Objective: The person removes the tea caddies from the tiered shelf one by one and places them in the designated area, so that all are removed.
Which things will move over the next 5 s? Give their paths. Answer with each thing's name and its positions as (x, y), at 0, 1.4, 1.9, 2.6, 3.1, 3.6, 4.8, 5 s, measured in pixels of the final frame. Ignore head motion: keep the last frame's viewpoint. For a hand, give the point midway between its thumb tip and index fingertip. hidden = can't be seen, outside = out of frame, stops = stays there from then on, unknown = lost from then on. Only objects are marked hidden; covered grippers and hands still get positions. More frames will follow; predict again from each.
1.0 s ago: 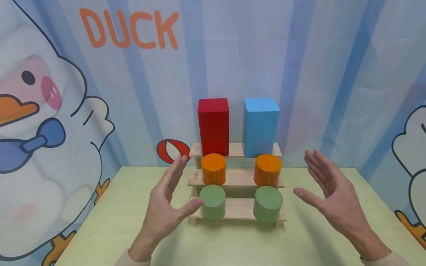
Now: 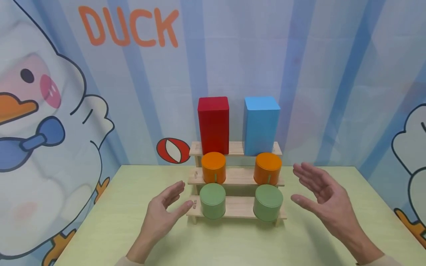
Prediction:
left hand: (190, 187) (199, 195) stops
right hand: (291, 177) (271, 192) (268, 193) (264, 195) (263, 195) (262, 195) (265, 193) (269, 191)

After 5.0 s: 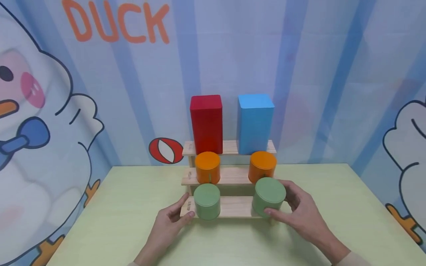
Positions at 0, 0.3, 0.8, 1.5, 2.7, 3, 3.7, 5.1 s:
green round tea caddy: (269, 197) (277, 187) (303, 165) (329, 148) (344, 148) (336, 156) (326, 169) (321, 180)
right hand: (264, 190) (271, 181) (296, 161) (320, 147) (335, 145) (328, 151) (319, 163) (313, 172)

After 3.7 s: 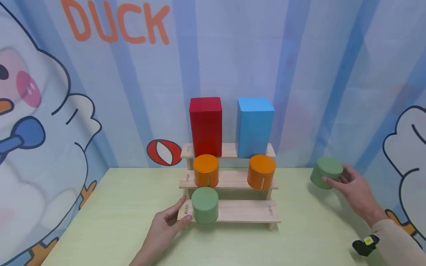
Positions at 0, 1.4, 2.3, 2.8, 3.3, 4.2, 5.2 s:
green round tea caddy: (326, 173) (321, 184) stops
right hand: (318, 167) (312, 176) (313, 175) (319, 167) (325, 151) (311, 138) (268, 144)

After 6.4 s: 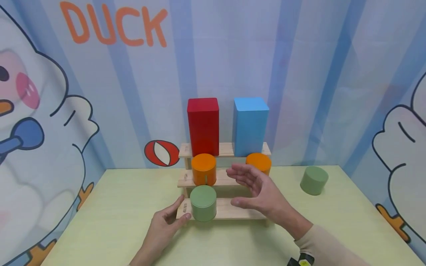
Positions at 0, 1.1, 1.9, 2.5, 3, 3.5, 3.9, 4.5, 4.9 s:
right hand: (230, 178) (214, 191) (207, 194) stops

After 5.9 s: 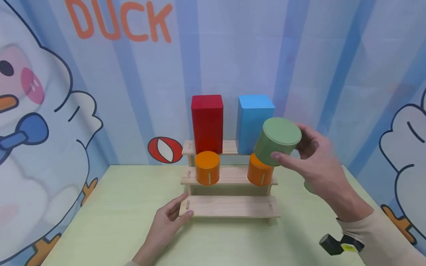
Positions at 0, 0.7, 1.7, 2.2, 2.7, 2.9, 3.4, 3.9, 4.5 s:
green round tea caddy: (278, 142) (312, 133) (293, 155) (288, 164) (287, 170) (287, 172) (287, 176) stops
right hand: (271, 140) (304, 131) (287, 151) (281, 160) (280, 166) (279, 168) (280, 170) (281, 172) (282, 168)

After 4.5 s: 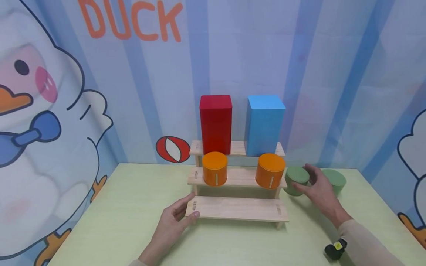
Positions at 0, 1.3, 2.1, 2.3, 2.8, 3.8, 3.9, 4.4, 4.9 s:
right hand: (292, 170) (294, 149) (277, 159) (274, 161) (270, 164) (264, 166) stops

